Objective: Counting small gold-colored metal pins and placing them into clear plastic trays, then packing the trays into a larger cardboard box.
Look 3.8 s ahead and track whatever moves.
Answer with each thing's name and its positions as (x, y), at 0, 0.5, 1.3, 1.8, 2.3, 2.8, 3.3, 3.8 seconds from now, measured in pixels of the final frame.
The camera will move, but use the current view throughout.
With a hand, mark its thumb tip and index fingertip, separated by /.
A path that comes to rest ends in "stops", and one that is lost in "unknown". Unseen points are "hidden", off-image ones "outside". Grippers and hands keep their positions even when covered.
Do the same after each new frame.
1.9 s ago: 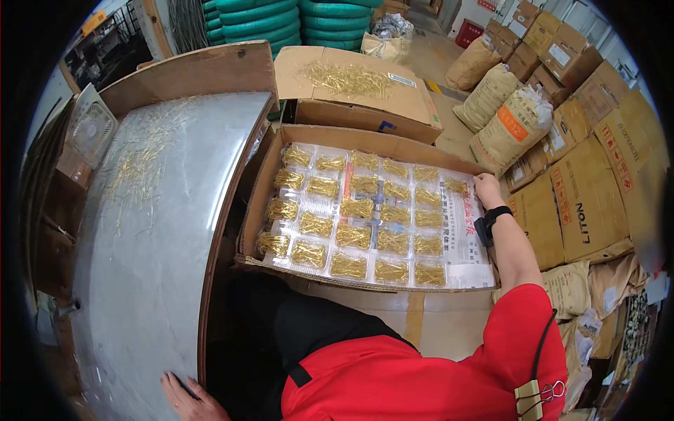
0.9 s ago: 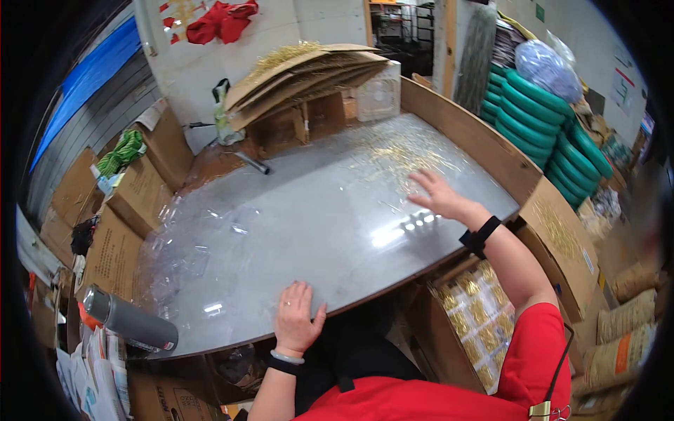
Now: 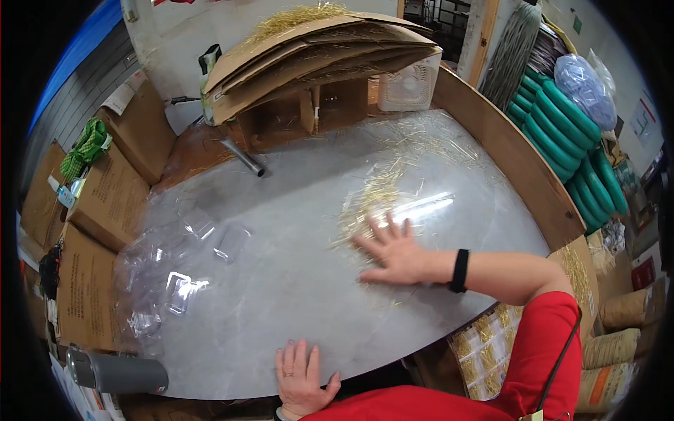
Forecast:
pile of loose gold pins: (374, 200) (303, 259) (303, 259) (294, 265) (299, 269) stops
clear plastic tray piece: (232, 242) (232, 242) (232, 242) (232, 242) (232, 245) (220, 240) (289, 366) (309, 406)
left hand: (335, 375)/(314, 352) (346, 383)/(327, 357) (357, 378)/(338, 347) (352, 372)/(332, 343) (351, 366)/(328, 338) (340, 356)/(321, 337) (287, 374)/(286, 359) (311, 418)/(311, 415)
right hand: (362, 278)/(357, 236) (437, 147)/(449, 135) (392, 161)/(406, 143) (325, 248)/(320, 207) (255, 244)/(242, 239) (254, 241)/(232, 233) (298, 370)/(290, 327) (316, 415)/(313, 375)

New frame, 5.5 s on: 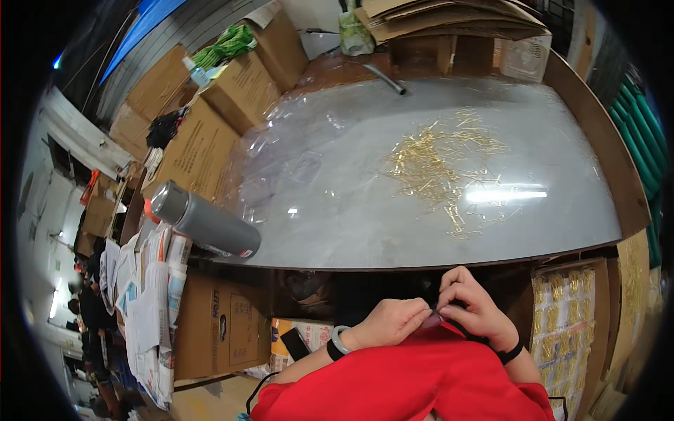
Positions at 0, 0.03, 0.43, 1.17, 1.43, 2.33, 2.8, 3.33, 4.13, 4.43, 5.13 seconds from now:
clear plastic tray piece: (434, 316) (434, 316) (438, 300) (423, 305) (426, 304) (398, 307) (393, 306) (372, 305) (374, 258) (430, 187) hidden
left hand: (425, 316)/(423, 316) (422, 313)/(420, 314) (289, 227)/(291, 220) (362, 243)/(341, 212) (361, 280)/(342, 249) (340, 272)/(341, 266) (336, 273)/(336, 265) (296, 292)/(291, 283) (329, 295)/(331, 276) (325, 249)/(319, 225) (405, 270)/(399, 238)
right hand: (440, 314)/(441, 308) (440, 316)/(442, 310) (456, 295)/(461, 290) (438, 301)/(440, 298) (441, 300)/(444, 296) (416, 301)/(415, 298) (409, 300)/(409, 296) (388, 298)/(388, 295) (370, 267)/(369, 254) (438, 188)/(428, 178) (444, 220)/(445, 188)

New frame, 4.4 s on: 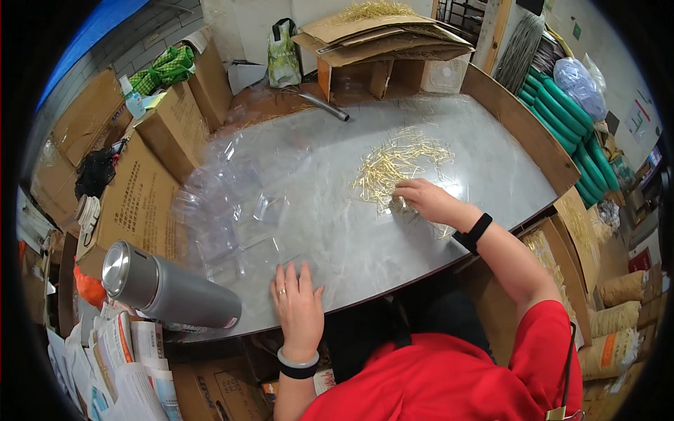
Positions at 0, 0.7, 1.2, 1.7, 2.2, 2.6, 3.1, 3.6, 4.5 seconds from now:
small bunch of gold pins: hidden hidden (426, 233) (426, 233) (426, 233) (418, 237) stops
clear plastic tray piece: (401, 203) hidden hidden (457, 247) (442, 231) (430, 218) hidden hidden hidden
left hand: (316, 291)/(304, 268) (403, 284)/(390, 257) (431, 274)/(394, 236) (435, 273)/(395, 233) (429, 273)/(400, 237) (410, 267)/(398, 234) (417, 266)/(400, 236) stops
right hand: (407, 203)/(396, 196) (419, 230)/(410, 202) (441, 227)/(449, 204) (458, 255)/(457, 239) (441, 245)/(441, 238) (425, 230)/(431, 214) (402, 215)/(386, 217) (399, 200)/(384, 189) (403, 203)/(397, 197)

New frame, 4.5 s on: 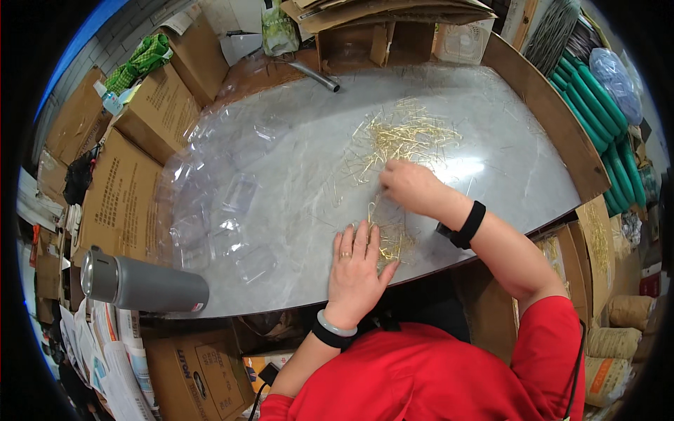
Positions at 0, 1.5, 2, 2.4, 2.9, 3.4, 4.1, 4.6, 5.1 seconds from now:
small bunch of gold pins: (390, 242) (389, 244) (392, 246) (396, 247) (382, 253) (370, 258) (379, 250) (380, 255) (390, 253)
left hand: (393, 263)/(375, 229) (393, 263)/(377, 230) (394, 266)/(372, 225) (395, 268)/(383, 230) (386, 270)/(370, 225) (375, 281)/(352, 229) (368, 271)/(354, 237) (377, 273)/(369, 239) (380, 265)/(375, 231)
right hand: (394, 189)/(388, 182) (351, 217)/(343, 210) (420, 251)/(409, 219) (418, 255)/(410, 230) (396, 264)/(385, 235) (381, 272)/(374, 240) (386, 269)/(388, 238) (389, 267)/(386, 243) (393, 269)/(387, 235)

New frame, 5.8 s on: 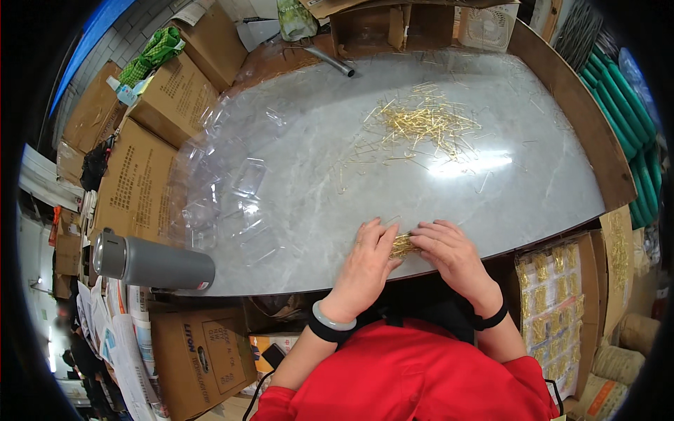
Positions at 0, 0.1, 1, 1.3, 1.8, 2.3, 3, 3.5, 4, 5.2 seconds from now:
small bunch of gold pins: (401, 245) (405, 243) (401, 247) (402, 251) (404, 251) (394, 252) (380, 254) (379, 255) (385, 249) (392, 240)
left hand: (396, 264)/(400, 224) (398, 265)/(395, 226) (398, 262)/(393, 229) (405, 268)/(396, 231) (399, 264)/(395, 230) (392, 261)/(383, 219) (385, 270)/(368, 217) (379, 270)/(371, 239) (388, 267)/(378, 236) (374, 246)/(377, 237)
right hand: (425, 256)/(414, 238) (429, 253)/(421, 229) (421, 238)/(412, 211) (421, 238)/(414, 229) (441, 260)/(430, 240) (390, 276)/(398, 237) (400, 262)/(391, 241) (406, 261)/(390, 239) (407, 253)/(393, 232) (404, 252)/(398, 224)

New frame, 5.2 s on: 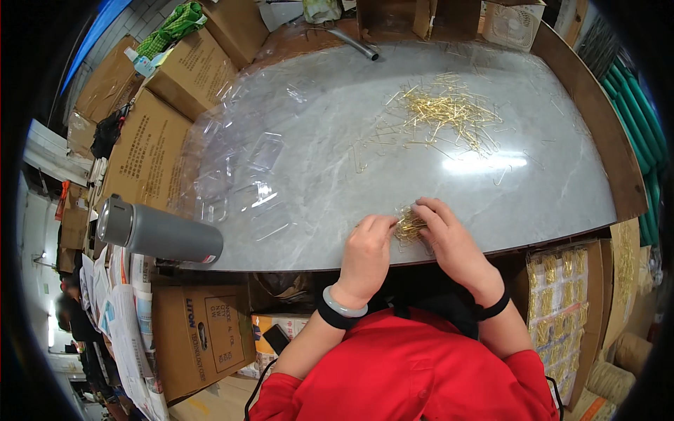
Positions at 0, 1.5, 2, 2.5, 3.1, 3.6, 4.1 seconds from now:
small bunch of gold pins: (408, 224) (410, 225) (398, 228) (371, 302) (387, 234) (398, 235) (397, 236)
clear plastic tray: (271, 221) (255, 232) (381, 296) (368, 301) (383, 236) (397, 232) (395, 236)
left hand: (389, 229)/(393, 220) (268, 238)/(261, 239) (367, 301)/(362, 285) (370, 311)/(372, 277) (387, 250)/(369, 213) (396, 253)/(385, 217) (398, 255)/(385, 219)
right hand: (419, 238)/(415, 208) (420, 237)/(417, 211) (412, 238)/(405, 217) (384, 305)/(369, 291) (396, 247)/(381, 215) (429, 248)/(430, 220) (427, 237)/(426, 218)

